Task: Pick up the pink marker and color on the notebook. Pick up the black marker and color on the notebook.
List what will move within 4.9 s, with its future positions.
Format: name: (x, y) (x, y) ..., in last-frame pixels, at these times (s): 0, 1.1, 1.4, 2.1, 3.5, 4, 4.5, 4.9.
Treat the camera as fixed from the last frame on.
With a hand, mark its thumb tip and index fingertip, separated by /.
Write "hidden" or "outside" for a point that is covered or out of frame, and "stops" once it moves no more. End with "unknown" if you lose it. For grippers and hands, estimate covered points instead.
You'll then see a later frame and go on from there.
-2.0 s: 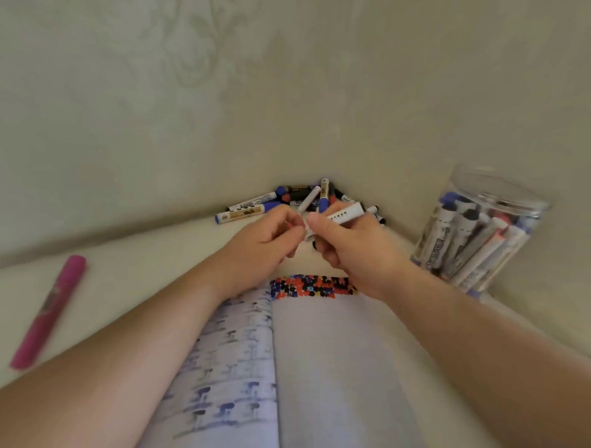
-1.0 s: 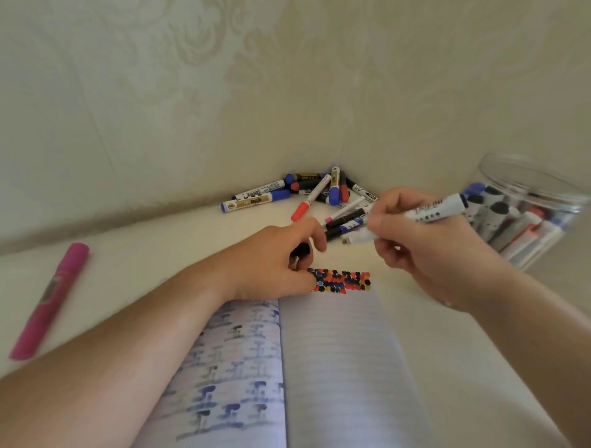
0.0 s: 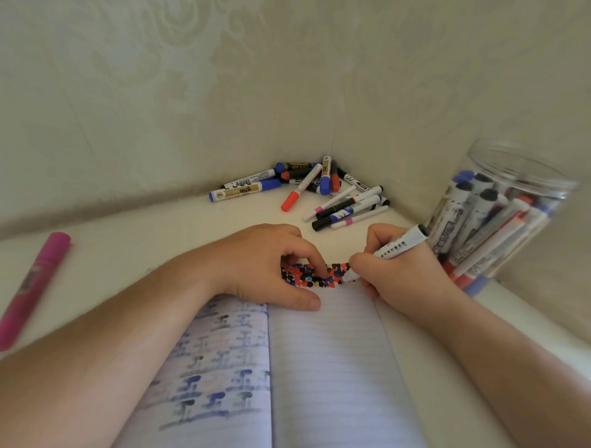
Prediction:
white marker with black cap: (386, 253) (389, 235) (340, 175) (316, 198) outside outside outside outside
blue and white marker with black cap: (348, 212) (348, 212) (348, 212) (348, 212) (348, 212) (345, 227) (352, 228) (321, 160)
left hand: (323, 302)/(333, 271) (292, 233)/(300, 215) (272, 210)/(279, 194) (275, 210)/(284, 198) (17, 296)/(34, 286) (62, 260)/(65, 260) (325, 229)/(314, 223) (277, 183)/(282, 192)
right hand: (354, 261)/(377, 266) (343, 233)/(364, 242) (337, 174)/(317, 180) (324, 192)/(321, 198) (325, 225)/(316, 222) (322, 221)/(311, 209) (354, 206)/(348, 199) (346, 164)/(368, 203)

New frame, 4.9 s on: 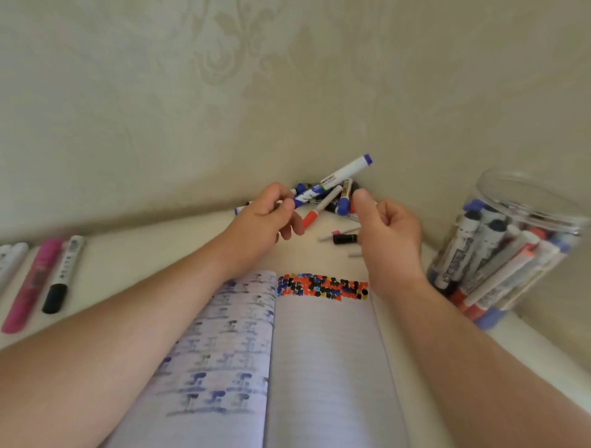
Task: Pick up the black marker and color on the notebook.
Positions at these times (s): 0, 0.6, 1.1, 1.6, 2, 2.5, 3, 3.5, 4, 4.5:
blue and white marker with black cap: (320, 188) (342, 227) (375, 217) (396, 273) (394, 275) (396, 276) (394, 275) (397, 276) (392, 262) (369, 254)
left hand: (292, 203)/(297, 211) (335, 244)/(336, 224) (298, 254)/(301, 231) (317, 283)/(331, 269) (315, 289)/(331, 274) (316, 289)/(331, 275) (316, 288)/(331, 276) (317, 283)/(332, 270) (313, 246)/(322, 242) (306, 241)/(323, 240)
right hand: (356, 188)/(376, 226) (329, 213)/(334, 219) (363, 186)/(351, 209) (360, 277)/(377, 286) (362, 282)/(379, 291) (362, 284)/(378, 292) (361, 284)/(381, 291) (362, 285)/(383, 291) (359, 246)/(376, 255) (380, 257)/(355, 246)

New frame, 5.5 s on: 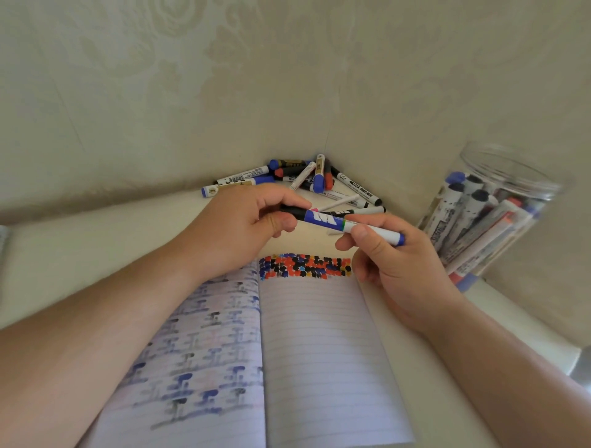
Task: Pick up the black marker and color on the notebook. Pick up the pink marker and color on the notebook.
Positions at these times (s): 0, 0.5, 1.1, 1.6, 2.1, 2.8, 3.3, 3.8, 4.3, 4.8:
blue and white marker with black cap: (342, 224) (329, 229) (64, 269) outside (8, 283) stops
thin white marker with pink band: hidden hidden hidden hidden hidden (318, 198) (295, 201) (332, 210) (332, 218) (376, 200)
left hand: (292, 219)/(314, 205) (303, 232)/(307, 219) (47, 294)/(58, 271) outside (202, 250)/(207, 250) (286, 208)/(300, 208) (282, 192)/(281, 178) (307, 228)/(304, 219) (307, 223)/(299, 226) (281, 226)/(293, 222)
right hand: (359, 228)/(345, 221) (339, 234)/(338, 232) (329, 242)/(331, 247) (353, 246)/(332, 233) (345, 234)/(332, 226) (333, 169)/(331, 189) (286, 228)/(287, 219) (310, 195)/(313, 208) (299, 210)/(323, 220) (346, 185)/(346, 211)

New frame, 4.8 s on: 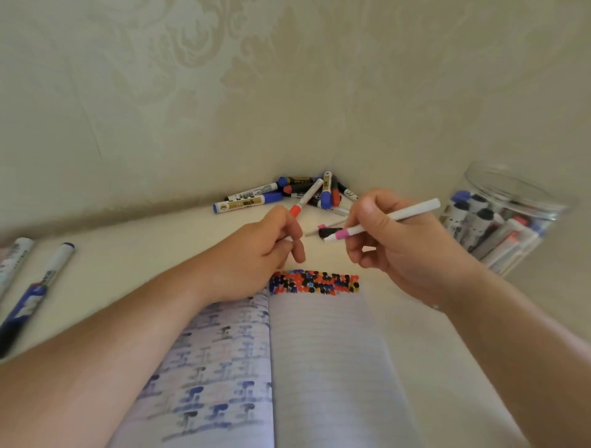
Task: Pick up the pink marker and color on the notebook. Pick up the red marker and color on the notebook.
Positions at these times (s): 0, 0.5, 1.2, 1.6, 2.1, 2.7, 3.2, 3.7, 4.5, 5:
thin white marker with pink band: (383, 219) (393, 269) (390, 271) (386, 272) (387, 271) (335, 223) (326, 227) (324, 219) outside hidden
left hand: (290, 243)/(302, 240) (312, 277)/(318, 277) (313, 273)/(321, 264) (314, 266)/(312, 261) (306, 269)/(314, 260) (272, 219)/(283, 222) (277, 229)/(287, 229) (288, 224)/(304, 223) (3, 302)/(12, 288) (115, 252)/(127, 245)
right hand: (354, 206)/(353, 230) (356, 277)/(378, 283) (356, 283)/(381, 285) (355, 281)/(378, 286) (355, 283)/(379, 285) (332, 223)/(329, 222) (319, 223)/(317, 228) (308, 210)/(305, 210) (338, 240)/(325, 217) (333, 225)/(322, 212)

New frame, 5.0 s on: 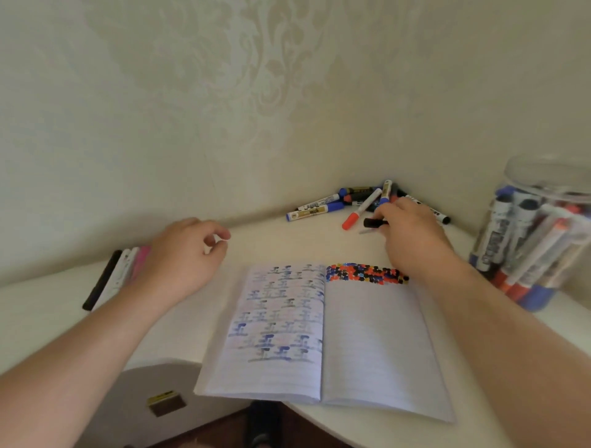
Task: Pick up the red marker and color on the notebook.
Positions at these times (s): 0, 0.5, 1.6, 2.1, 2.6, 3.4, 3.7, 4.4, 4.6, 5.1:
black and white dry-erase marker: (392, 223) (368, 232) (437, 177) (443, 253) (434, 256) (434, 257) (433, 256) (443, 249) (446, 255) (439, 258)
left hand: (222, 244)/(229, 240) (351, 210)/(350, 220) (365, 252)/(365, 256) (368, 296)/(379, 276) (366, 296)/(378, 277) (367, 296)/(378, 277) (366, 296)/(379, 277) (350, 257)/(374, 257) (355, 272)/(375, 267) (359, 283)/(377, 271)
right hand: (385, 225)/(375, 215) (344, 230)/(348, 234) (410, 176)/(412, 158) (395, 263)/(413, 268) (396, 263)/(417, 275) (395, 262)/(417, 274) (397, 266)/(419, 275) (399, 257)/(411, 255) (410, 262)/(426, 268) (407, 265)/(428, 271)

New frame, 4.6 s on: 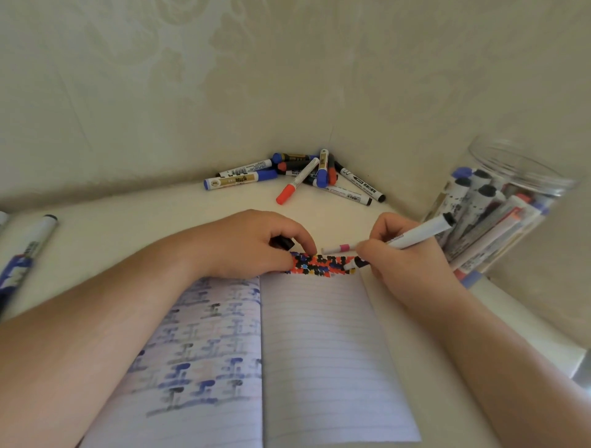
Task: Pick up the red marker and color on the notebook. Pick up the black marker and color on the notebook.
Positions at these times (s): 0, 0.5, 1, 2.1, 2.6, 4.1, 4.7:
black and white dry-erase marker: (401, 242) (395, 246) (392, 192) (324, 189) (299, 171) (14, 252) (14, 252)
thin white marker with pink band: (351, 248) (351, 248) (351, 248) (351, 248) (351, 248) (316, 221) (306, 226)
left hand: (296, 260)/(321, 254) (302, 273)/(323, 259) (280, 199)/(290, 199) (272, 193)/(279, 191) (275, 192)/(281, 189) (300, 216)/(301, 218) (290, 232)/(295, 223)
right hand: (358, 247)/(376, 256) (354, 251)/(380, 259) (334, 190)/(358, 191) (313, 177)/(311, 182) (328, 188)/(316, 160) (298, 216)/(293, 218) (288, 226)/(290, 227)

